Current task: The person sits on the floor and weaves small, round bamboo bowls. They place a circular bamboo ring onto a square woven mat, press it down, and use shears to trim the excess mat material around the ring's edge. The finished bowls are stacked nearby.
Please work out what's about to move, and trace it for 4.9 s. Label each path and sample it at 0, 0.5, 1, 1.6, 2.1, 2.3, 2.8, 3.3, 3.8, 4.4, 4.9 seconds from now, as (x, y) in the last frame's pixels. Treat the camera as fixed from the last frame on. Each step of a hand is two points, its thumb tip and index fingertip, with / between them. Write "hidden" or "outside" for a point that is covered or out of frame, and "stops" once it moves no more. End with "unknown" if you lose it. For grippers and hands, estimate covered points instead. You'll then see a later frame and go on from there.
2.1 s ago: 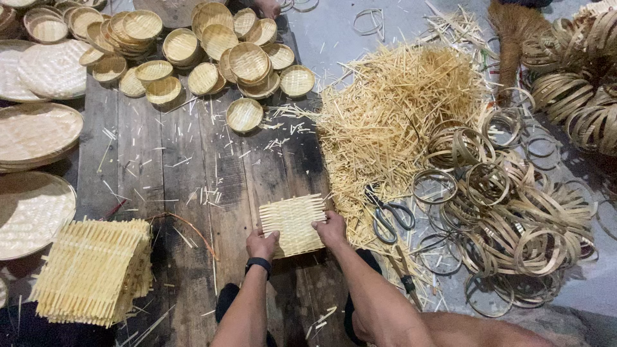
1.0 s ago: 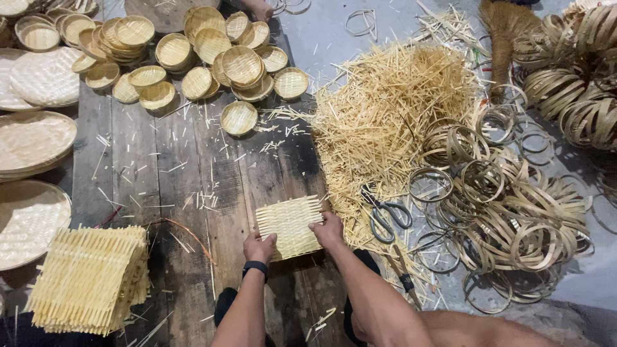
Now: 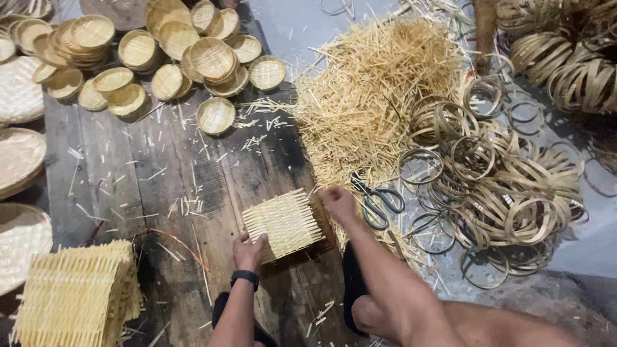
thin bamboo ring: (420, 166) (420, 166) (421, 176) (260, 210) (252, 250) (255, 251) (246, 255) (244, 284) (222, 241) (246, 255) (266, 240)
left hand: (264, 234)/(247, 234) (250, 228)/(222, 231) (246, 232)/(221, 230) (222, 189)/(240, 192) (245, 215)/(255, 223) (249, 213)/(247, 229) (236, 220)/(255, 223) (230, 220)/(245, 252) (209, 226)/(228, 223) (242, 225)/(247, 238) (257, 241)/(253, 238)
right hand: (321, 195)/(326, 194) (402, 198)/(399, 191) (428, 185)/(440, 175) (278, 241)/(274, 239) (276, 202)/(284, 215) (274, 204)/(289, 211) (276, 203)/(277, 191) (251, 253)/(249, 246) (284, 203)/(271, 218) (279, 208)/(290, 221) (295, 226)/(299, 221)

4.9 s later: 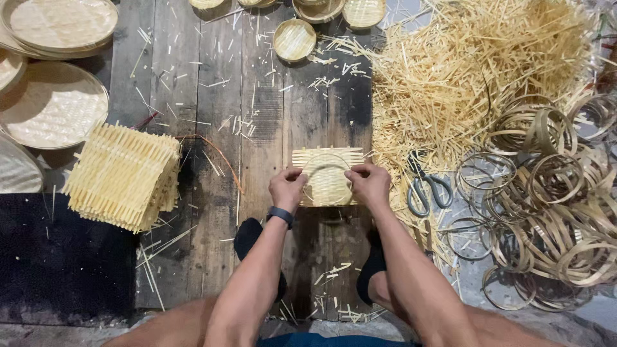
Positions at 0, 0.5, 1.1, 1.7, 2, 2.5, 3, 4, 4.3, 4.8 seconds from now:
woven bamboo mat shaped into a bowl: (328, 177) (328, 177) (328, 177) (328, 177) (337, 178) (336, 179) (334, 181) (323, 186) (332, 178) (340, 180)
thin bamboo ring: (328, 179) (326, 180) (327, 183) (328, 188) (331, 185) (330, 186) (329, 187) (321, 191) (328, 179) (329, 185)
large metal shears: (425, 184) (425, 184) (425, 184) (425, 184) (425, 184) (425, 184) (425, 184) (425, 184) (425, 184) (408, 191)
left hand: (304, 175)/(300, 170) (305, 178)/(299, 176) (307, 180)/(300, 175) (308, 185)/(302, 181) (332, 166)/(330, 160) (329, 163)/(329, 158) (326, 164)/(325, 164) (303, 179)/(303, 187) (325, 171)/(319, 160) (329, 200)/(324, 185)
right hand: (348, 173)/(353, 170) (348, 175)/(353, 171) (348, 178)/(353, 174) (350, 181)/(354, 180) (324, 201)/(323, 215) (325, 206)/(323, 217) (346, 184)/(349, 188) (315, 162)/(324, 161) (440, 142)/(448, 136) (411, 207)/(420, 193)

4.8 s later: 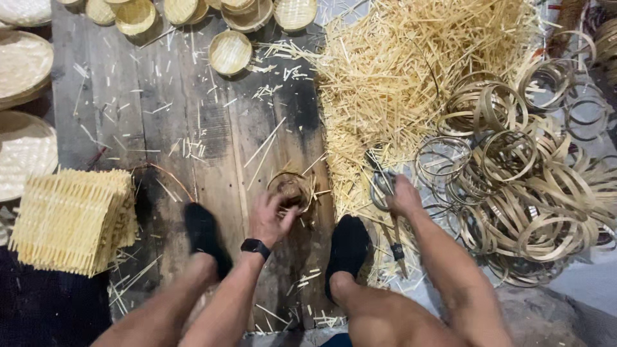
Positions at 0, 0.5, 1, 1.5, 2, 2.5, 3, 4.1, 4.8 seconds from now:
woven bamboo mat shaped into a bowl: (290, 194) (296, 191) (287, 192) (296, 185) (299, 188) stops
thin bamboo ring: (290, 194) (296, 191) (287, 192) (296, 185) (299, 188) stops
large metal shears: (383, 181) (388, 215) (388, 115) (358, 202) (332, 204) (341, 187) (350, 185) (344, 184) (342, 184)
round dark wooden mold: (290, 194) (296, 191) (288, 193) (297, 184) (300, 188) stops
heap of bamboo trimmings: (415, 63) (415, 63) (422, 39) (359, 43) stops
left hand: (293, 209)/(285, 195) (303, 202)/(287, 180) (300, 201)/(275, 183) (301, 194)/(293, 169) (293, 204)/(304, 177) (310, 195)/(300, 175) (299, 199)/(301, 176) (302, 205)/(299, 178) (306, 200)/(297, 177)
right hand: (389, 197)/(397, 181) (395, 222)/(402, 218) (382, 116)/(392, 119) (354, 213)/(369, 203) (326, 210)/(334, 226) (355, 198)/(367, 189) (362, 192)/(368, 184) stops

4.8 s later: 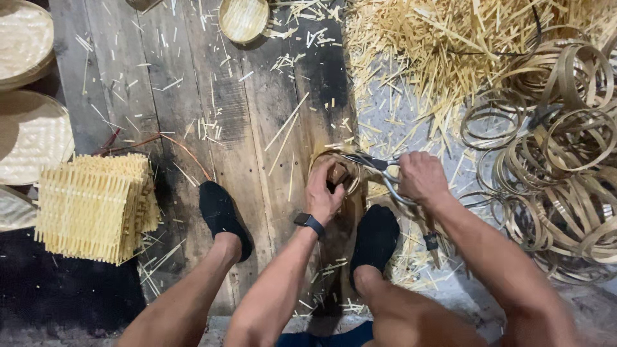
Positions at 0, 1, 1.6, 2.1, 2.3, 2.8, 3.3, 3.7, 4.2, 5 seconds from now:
woven bamboo mat shaped into a bowl: (336, 174) (332, 175) (334, 175) (346, 178) (341, 191) (332, 185) (324, 189) (313, 208) outside outside
thin bamboo ring: (336, 174) (332, 175) (334, 175) (346, 178) (341, 191) (332, 185) (324, 189) (313, 208) outside outside
large metal shears: (383, 168) (378, 167) (384, 163) (423, 145) stops
round dark wooden mold: (337, 174) (336, 176) (336, 178) (346, 186) (341, 192) (338, 181) (348, 182) (356, 184) (342, 183) (330, 180)
left hand: (340, 186)/(331, 161) (336, 188)/(331, 164) (329, 190)/(341, 167) (330, 167)/(329, 163) (327, 170)/(327, 167) (322, 184)/(326, 183) (331, 175)/(333, 169) (310, 177)/(308, 175) (321, 172)/(325, 181) (135, 197)/(111, 196)
right hand: (403, 175)/(410, 166) (387, 177)/(404, 163) (396, 173)/(406, 168) (363, 175)/(366, 165) (355, 178)/(359, 178) (356, 183)/(358, 190) (341, 189)/(356, 186) (367, 179)/(367, 177) (363, 177)/(350, 172) (338, 189)/(339, 185)

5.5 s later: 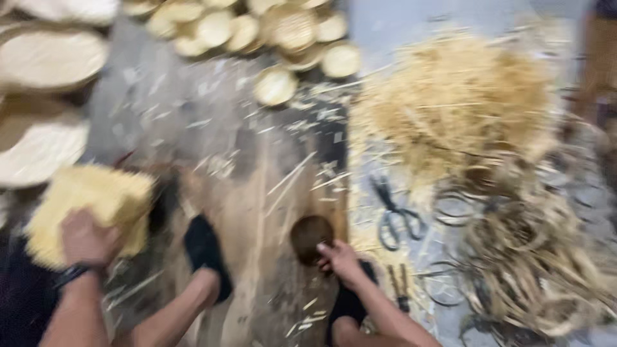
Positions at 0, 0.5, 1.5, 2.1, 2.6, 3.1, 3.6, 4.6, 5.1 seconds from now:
small stack of woven square mats: (87, 214) (137, 146) (218, 195) (223, 194) stops
square woven bamboo mat: hidden hidden (215, 190) (306, 222) (313, 228) (314, 226) (321, 225) stops
thin bamboo ring: hidden (455, 206) (455, 206) (455, 206) (455, 206) (455, 206) (451, 209) (338, 271) (327, 226)
left hand: (155, 200)/(115, 170) (138, 179)/(118, 151) (225, 215)/(219, 202) (305, 253)/(310, 245) (289, 228)/(269, 216) (292, 228)/(282, 221) (273, 214)/(260, 204) (319, 207)/(326, 238) (288, 200)/(303, 213)
right hand: (320, 247)/(322, 248) (325, 240)/(325, 241) (325, 240)/(324, 243) (341, 224)/(338, 228) (334, 233)/(337, 230) (351, 228)/(356, 225) (447, 225)/(449, 221) (331, 244)/(324, 230) (362, 216)/(351, 219)

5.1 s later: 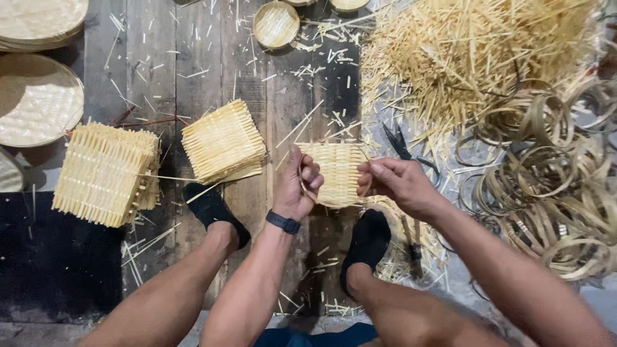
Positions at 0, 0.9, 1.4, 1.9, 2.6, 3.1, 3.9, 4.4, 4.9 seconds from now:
thin bamboo ring: (335, 175) (333, 200) (321, 188) (326, 177) stops
left hand: (292, 147)/(309, 162) (318, 159)/(311, 174) (293, 149)/(291, 164) (303, 170)/(300, 164) (299, 174)/(295, 168) (301, 173)/(296, 169) (328, 157)/(328, 151) (325, 152)/(323, 153) (320, 149)/(315, 148)
right hand: (373, 164)/(360, 167) (349, 158)/(354, 184) (351, 168)/(350, 193) (351, 171)/(351, 170) (348, 176)/(351, 171) (347, 175)/(350, 170) (319, 196)/(316, 207) (345, 165)/(349, 171) (339, 158)/(346, 162)

